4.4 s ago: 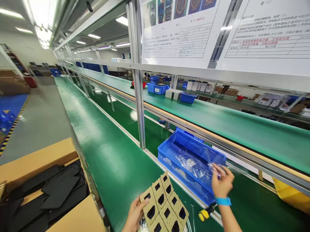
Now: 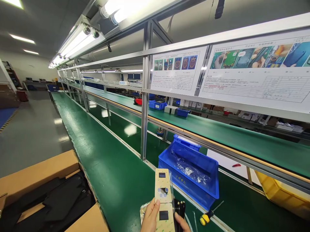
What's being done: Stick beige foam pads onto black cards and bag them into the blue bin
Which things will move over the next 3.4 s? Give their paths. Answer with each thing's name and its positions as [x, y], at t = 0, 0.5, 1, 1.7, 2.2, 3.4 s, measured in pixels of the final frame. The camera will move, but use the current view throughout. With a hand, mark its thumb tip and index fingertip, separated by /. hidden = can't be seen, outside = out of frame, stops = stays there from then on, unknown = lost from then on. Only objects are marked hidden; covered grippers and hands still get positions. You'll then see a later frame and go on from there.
black smartphone: hidden [191, 209] [185, 206] [188, 219] [190, 228] hidden
beige adhesive pad sheet: [164, 200] [156, 196] [160, 206] [166, 221] outside hidden
clear plastic bag: [170, 187] [163, 190] [162, 196] [156, 200] [163, 195] hidden
left hand: [159, 199]/[162, 196] [154, 201]/[157, 194] [170, 223]/[175, 213] [165, 202]/[168, 205] [164, 196]/[168, 198] [146, 202]/[144, 195]

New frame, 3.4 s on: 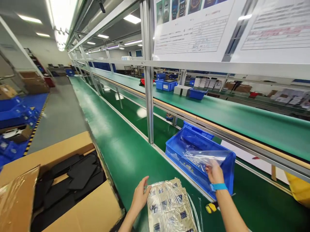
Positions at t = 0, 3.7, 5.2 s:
beige adhesive pad sheet: [169, 208] [176, 206] hidden
clear plastic bag: [169, 205] [258, 202] hidden
left hand: [150, 185]/[150, 177] [164, 198]/[164, 186] unknown

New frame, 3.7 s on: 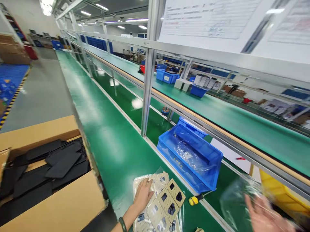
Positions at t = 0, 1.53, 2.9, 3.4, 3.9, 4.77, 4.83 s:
beige adhesive pad sheet: [162, 201] hidden [152, 210] [149, 209] [165, 204] outside outside
clear plastic bag: [240, 203] hidden [197, 158] stops
clear plastic bag: hidden hidden [149, 190] [148, 196] [139, 200] [145, 192] [146, 190]

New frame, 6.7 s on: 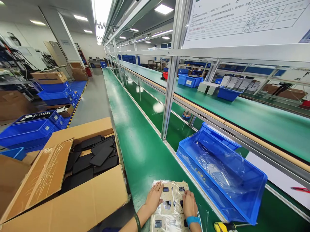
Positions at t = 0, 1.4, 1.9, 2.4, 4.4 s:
beige adhesive pad sheet: [170, 206] [173, 214] [174, 216] [174, 211] [173, 222]
clear plastic bag: [170, 205] hidden hidden [220, 160] [221, 165]
left hand: [160, 203]/[163, 185] [165, 186]/[163, 191] [167, 189]/[164, 193] [164, 186]/[168, 191] [152, 229]/[152, 209]

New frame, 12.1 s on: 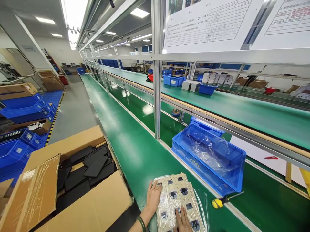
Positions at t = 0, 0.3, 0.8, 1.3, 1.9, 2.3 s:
clear plastic bag: [176, 205] [178, 207] [195, 180] [210, 155] stops
left hand: [160, 189]/[164, 189] [178, 210]/[180, 214] [160, 199]/[154, 189] [159, 207]/[155, 198] [166, 194]/[162, 197] [168, 194]/[163, 197]
right hand: [178, 227]/[176, 210] [177, 210]/[178, 198] unknown

